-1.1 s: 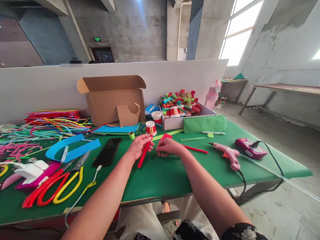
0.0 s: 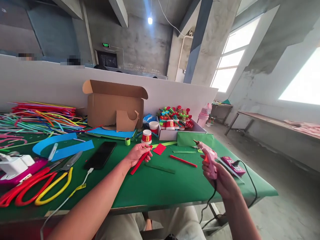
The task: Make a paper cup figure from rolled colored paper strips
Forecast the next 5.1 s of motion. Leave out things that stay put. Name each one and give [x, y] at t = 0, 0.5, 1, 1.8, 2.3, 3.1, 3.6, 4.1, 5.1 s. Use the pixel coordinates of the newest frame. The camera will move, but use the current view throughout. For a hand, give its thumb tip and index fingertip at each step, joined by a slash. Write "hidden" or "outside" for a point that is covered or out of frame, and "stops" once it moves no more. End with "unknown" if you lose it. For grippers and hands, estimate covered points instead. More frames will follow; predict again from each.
red paper strip: [140, 161] [139, 163] [139, 163] [139, 163] [139, 163] [140, 163] [139, 160] [135, 157] [134, 157]
green paper strip: [160, 168] [160, 168] [160, 168] [160, 168] [160, 168] [160, 168] [160, 168] [160, 168] [160, 155]
pink hot glue gun: [209, 156] [170, 150] [166, 150] [166, 150] [166, 149] [167, 150] [185, 152] [216, 169] [213, 170]
left hand: [153, 148]/[150, 149] [154, 149]/[151, 150] [154, 149]/[151, 150] [154, 149]/[151, 150] [154, 149]/[151, 150] [154, 149]/[151, 149] [150, 145]/[149, 146] [145, 143]/[145, 143] [145, 140]/[143, 142]
right hand: [209, 160]/[205, 161] [167, 155]/[167, 154] [165, 157]/[163, 153] [165, 158]/[164, 151] [166, 157]/[164, 152] [166, 155]/[165, 157] [180, 156]/[181, 157] [215, 171]/[219, 181] [151, 143]/[155, 144]

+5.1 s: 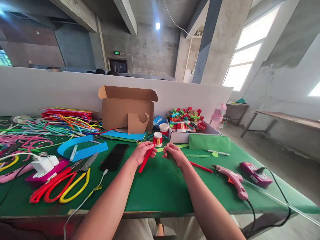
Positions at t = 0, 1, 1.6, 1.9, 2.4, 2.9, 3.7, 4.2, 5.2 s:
red paper strip: [146, 160] [146, 162] [148, 162] [148, 163] [151, 165] [151, 165] [152, 166] [153, 165] [157, 162]
green paper strip: [173, 159] [170, 155] [173, 161] [181, 163] [167, 154] [166, 153] [165, 152] [165, 149] [163, 147]
left hand: [156, 144]/[154, 145] [155, 148]/[155, 147] [160, 147]/[158, 148] [161, 148]/[159, 149] [164, 149]/[162, 150] [165, 150]/[162, 150] [166, 150]/[163, 151] [166, 151]/[163, 151] [158, 142]/[156, 144]
right hand: [163, 146]/[167, 148] [165, 148]/[166, 149] [163, 148]/[165, 146] [172, 144]/[173, 146] [162, 148]/[165, 151] [161, 148]/[166, 152] [161, 148]/[166, 152] [162, 149]/[165, 150] [158, 148]/[158, 148]

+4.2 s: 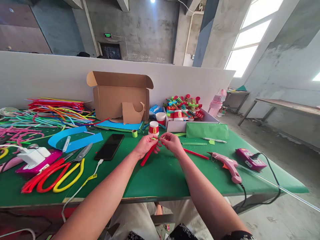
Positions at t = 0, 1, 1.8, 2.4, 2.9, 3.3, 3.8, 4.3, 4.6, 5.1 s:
red paper strip: [149, 154] [153, 151] [153, 152] [165, 135] [172, 134] [171, 134] [169, 134] [172, 133] [170, 132] [169, 134]
green paper strip: [162, 137] [159, 135] [160, 135] [152, 117] [156, 119] [151, 122] [151, 123] [153, 123] [150, 121] [153, 122]
left hand: [162, 139]/[160, 140] [154, 131]/[151, 133] [155, 133]/[152, 134] [150, 130]/[147, 131] [158, 135]/[154, 136] [156, 132]/[153, 135] [157, 134]/[153, 137] [159, 135]/[155, 137] stops
right hand: [157, 138]/[161, 139] [153, 137]/[154, 137] [154, 136]/[156, 137] [158, 135]/[159, 134] [158, 132]/[158, 138] [155, 136]/[157, 141] [154, 138]/[157, 142] [154, 137]/[158, 141] stops

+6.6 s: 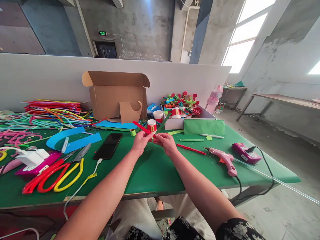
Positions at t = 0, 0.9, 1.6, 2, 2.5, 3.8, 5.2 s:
red paper strip: [142, 129] [143, 126] [148, 124] [148, 124] [148, 125] [150, 123] [162, 125]
green paper strip: [163, 124] [165, 123] [168, 128] [169, 130] [169, 129] [145, 143] [142, 128]

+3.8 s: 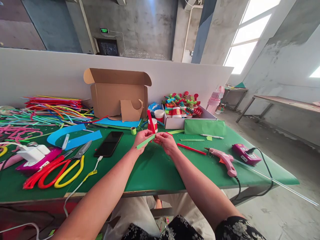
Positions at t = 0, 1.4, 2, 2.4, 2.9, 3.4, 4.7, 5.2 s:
red paper strip: [151, 122] [163, 124] [163, 124] [163, 124] [165, 127] [168, 129] [167, 134] [167, 133]
green paper strip: [146, 141] [142, 126] [143, 126] [143, 126] [145, 124] [150, 121] stops

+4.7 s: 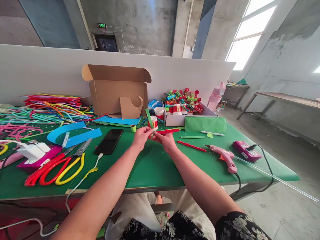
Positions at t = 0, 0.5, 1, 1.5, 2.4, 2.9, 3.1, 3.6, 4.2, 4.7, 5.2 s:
red paper strip: [167, 131] [167, 131] [168, 132] [163, 127] [155, 136] [147, 138] [147, 137] [142, 128] [142, 128] [143, 127] [145, 125]
green paper strip: [149, 119] [150, 119] [151, 119] [146, 115] [150, 117] [153, 118] [155, 118] [161, 118] [163, 118] [163, 121] [164, 122]
right hand: [153, 131]/[155, 134] [153, 132]/[155, 133] [154, 130]/[156, 132] [175, 120]/[175, 125] [155, 130]/[156, 132] [155, 130]/[157, 132] [154, 131]/[156, 131] [155, 131]/[157, 132] [156, 130]/[157, 131] [153, 132]/[157, 134] [154, 132]/[157, 134]

